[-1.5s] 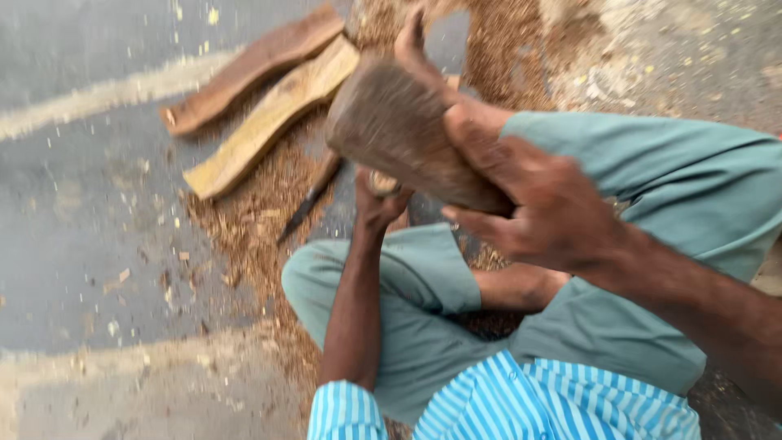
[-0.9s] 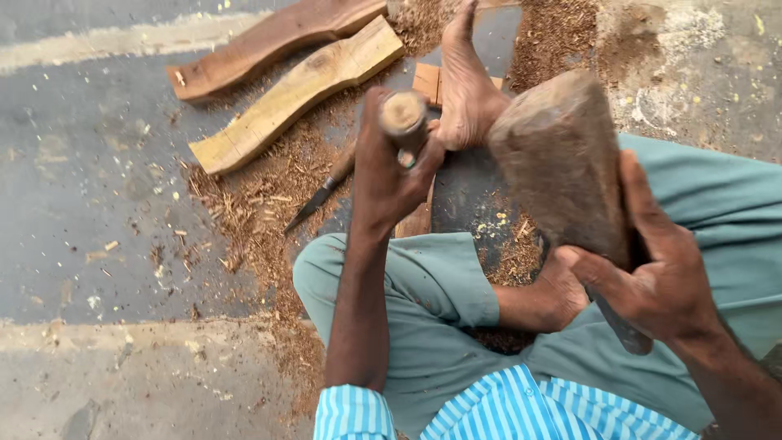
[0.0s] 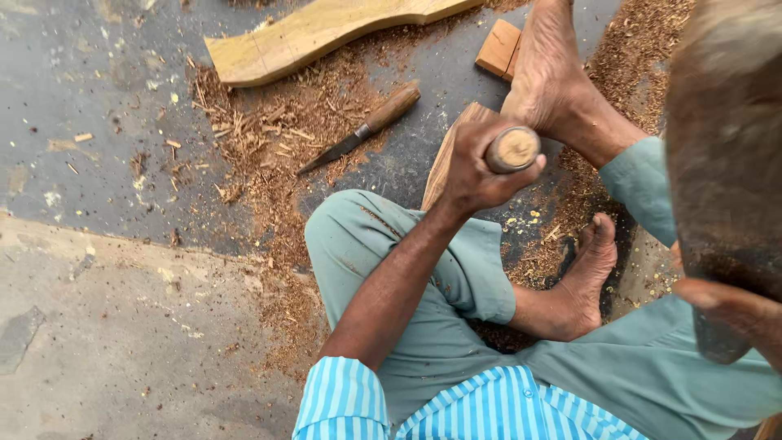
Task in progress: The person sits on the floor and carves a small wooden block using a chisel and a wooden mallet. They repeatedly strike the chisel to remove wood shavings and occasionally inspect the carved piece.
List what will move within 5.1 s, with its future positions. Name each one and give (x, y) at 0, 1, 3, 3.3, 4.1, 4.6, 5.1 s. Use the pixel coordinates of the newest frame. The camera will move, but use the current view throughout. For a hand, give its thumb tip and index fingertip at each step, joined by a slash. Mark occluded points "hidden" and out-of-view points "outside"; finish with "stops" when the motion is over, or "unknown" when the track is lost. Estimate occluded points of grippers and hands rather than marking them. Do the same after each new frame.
wooden mallet: (731, 183) (655, 164) outside (766, 108) (594, 117) (608, 137) (656, 123)
wide chisel with blue blade: (503, 156) (483, 111) (451, 81) (473, 118) (503, 131) (519, 115) (504, 115)
left hand: (545, 153)/(532, 142) (542, 118)/(524, 113) (529, 93)/(528, 79) (537, 123)/(531, 105) (539, 140)/(533, 90) (531, 132)/(518, 127) (520, 123)/(492, 123)
right hand: (646, 249)/(658, 212) (642, 215)/(719, 122) (765, 189)/(739, 202) (740, 194)/(759, 161) (586, 199)/(639, 74) (606, 194)/(664, 108) (621, 218)/(719, 92)

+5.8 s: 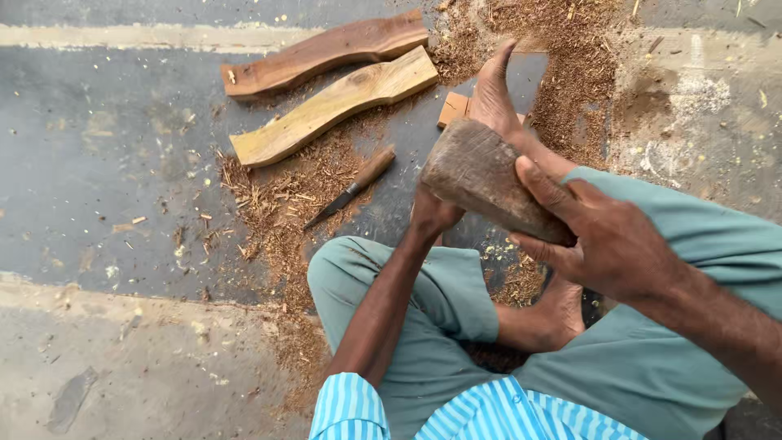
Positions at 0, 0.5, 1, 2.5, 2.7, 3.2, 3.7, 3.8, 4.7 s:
wooden mallet: (503, 186) (545, 273) hidden (582, 234) (664, 158) (653, 183) (598, 224) (601, 233) (632, 209)
wide chisel with blue blade: (374, 155) (334, 141) (312, 164) stops
narrow dark-bladed chisel: (352, 191) (342, 178) (333, 167) (446, 166) (459, 172) (464, 194) (459, 122) (457, 125) (455, 177)
left hand: (477, 191)/(471, 170) (404, 119)/(390, 96) (363, 156)/(355, 146) (480, 176)/(477, 161) (488, 183)/(485, 170) (489, 201)/(476, 187) (485, 98)/(482, 96) (484, 107)/(484, 110) (493, 159)/(478, 154)
right hand: (520, 253)/(527, 162) (551, 274)/(568, 245) (382, 140)/(404, 102) (568, 270)/(592, 199) (626, 240)/(643, 223) (572, 251)/(620, 170) (580, 253)/(625, 190) (583, 259)/(629, 198) (594, 255)/(647, 199)

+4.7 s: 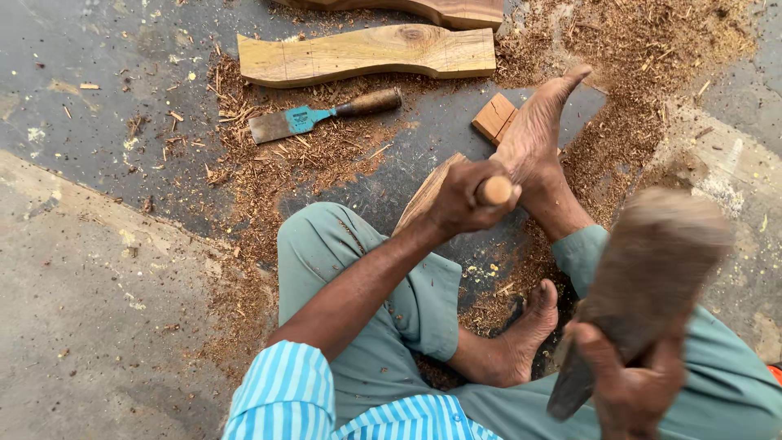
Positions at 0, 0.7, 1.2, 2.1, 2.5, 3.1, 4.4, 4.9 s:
wooden mallet: (638, 293) (739, 187) (728, 154) (593, 148) (621, 148) (625, 255) (588, 291) (567, 228)
narrow dark-bladed chisel: (486, 193) (512, 146) (514, 144) (504, 132) (498, 150) (460, 91) (436, 183) (482, 190)
left hand: (520, 185)/(508, 174) (531, 153)/(529, 132) (532, 148)/(530, 127) (518, 141)/(514, 121) (524, 145)/(514, 135) (482, 88)/(484, 84) (476, 173)/(459, 184) (495, 204)/(498, 178)
right hand: (585, 324)/(653, 288) (722, 171)/(704, 171) (694, 175)/(719, 145) (578, 155)/(614, 91) (590, 156)/(629, 106) (618, 263)/(625, 239) (567, 318)/(603, 260) unknown

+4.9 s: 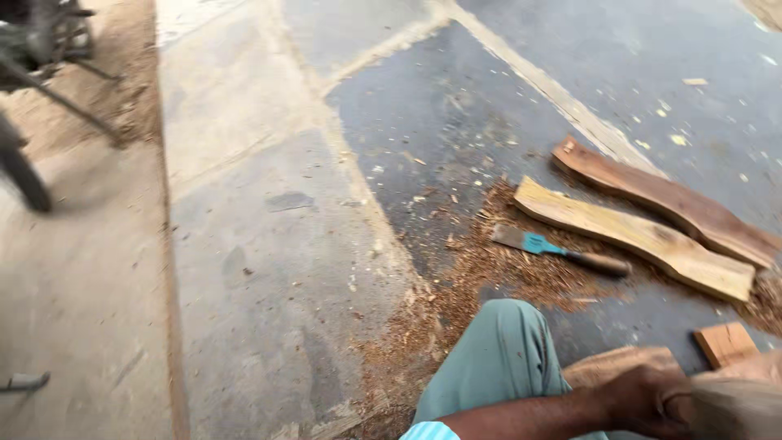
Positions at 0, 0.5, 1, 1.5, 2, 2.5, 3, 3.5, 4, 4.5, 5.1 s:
wooden mallet: outside (761, 434) outside outside outside outside outside outside outside outside outside
narrow dark-bladed chisel: (672, 403) (652, 381) (618, 399) (613, 364) (565, 415) (568, 415) (571, 434) (554, 421) (574, 423) (584, 402) (576, 389)
left hand: (682, 425)/(696, 403) (677, 403)/(669, 390) (651, 411)/(644, 400) (641, 373)/(618, 345) (598, 429)/(585, 424) (597, 434)/(585, 424) outside/(589, 431) (587, 435)/(574, 420) (604, 433)/(602, 419) (615, 431)/(604, 419) (613, 397)/(595, 392)

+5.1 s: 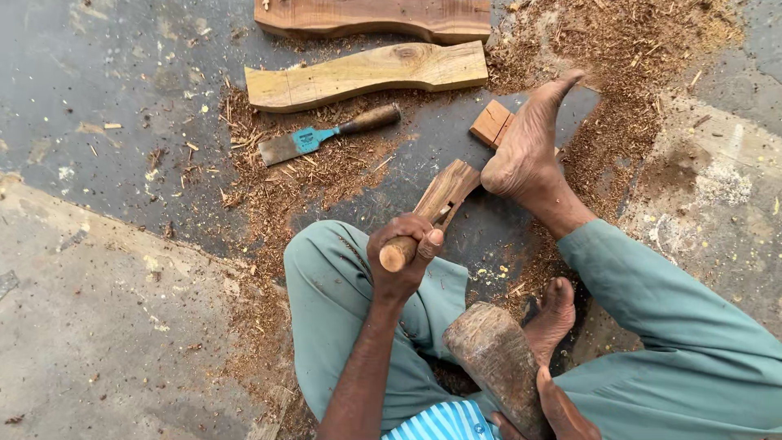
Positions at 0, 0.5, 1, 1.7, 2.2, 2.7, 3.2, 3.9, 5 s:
wooden mallet: (503, 367) (457, 359) (442, 328) (411, 379) (452, 353) (534, 330) (529, 316) (562, 320) (562, 320)
narrow dark-bladed chisel: (413, 240) (412, 269) (433, 271) (420, 280) (425, 268) (401, 157) (349, 182) (343, 167) (343, 167)
curved wooden piece with mortise slots: (431, 210) (431, 210) (431, 210) (431, 210) (431, 210) (431, 210) (431, 210) (389, 233) (447, 294)
left hand: (439, 233)/(425, 238) (442, 265)/(429, 273) (467, 271)/(453, 273) (445, 267)/(432, 267) (459, 267)/(442, 263) (431, 156)/(426, 155) (393, 159)/(389, 130) (361, 293)/(341, 258) (310, 324)/(296, 299)
right hand: (483, 158)/(570, 90) (482, 164)/(568, 90) (482, 167)/(567, 90) (464, 186)/(521, 104) (494, 368)/(462, 343) (533, 340)/(549, 314) (484, 121)/(504, 88) (431, 222)/(434, 216) (491, 310)/(477, 251)

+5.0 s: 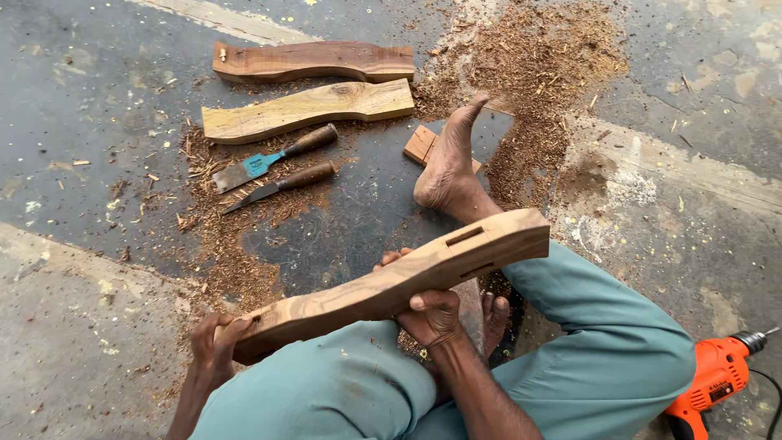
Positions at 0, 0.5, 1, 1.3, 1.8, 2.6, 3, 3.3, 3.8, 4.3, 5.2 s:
wooden mallet: (467, 312) (467, 312) (467, 312) (467, 312) (467, 312) (467, 312) (467, 312) (467, 312) (467, 312) (467, 312) (458, 337)
curved wooden piece with mortise slots: (379, 293) (411, 309) (380, 326) (390, 337) (390, 334) (381, 307) (384, 305) (386, 308) (265, 213) (322, 298) (341, 334)
left hand: (265, 345)/(248, 318) (268, 357)/(259, 337) (260, 415)/(261, 396) (248, 421)/(249, 404) (261, 415)/(257, 397) (298, 420)/(300, 410) (310, 418)/(308, 411) (312, 418)/(312, 413) (287, 294)/(280, 288) (280, 375)/(263, 354) (355, 350)/(348, 304)
right hand: (416, 303)/(404, 252) (462, 280)/(420, 261) (393, 306)/(381, 275) (399, 321)/(386, 285) (406, 322)/(388, 284) (381, 293)/(372, 285) (386, 293)/(376, 287) (389, 296)/(381, 289) (292, 260)/(301, 222) (302, 302)/(289, 275) (445, 279)/(458, 252)

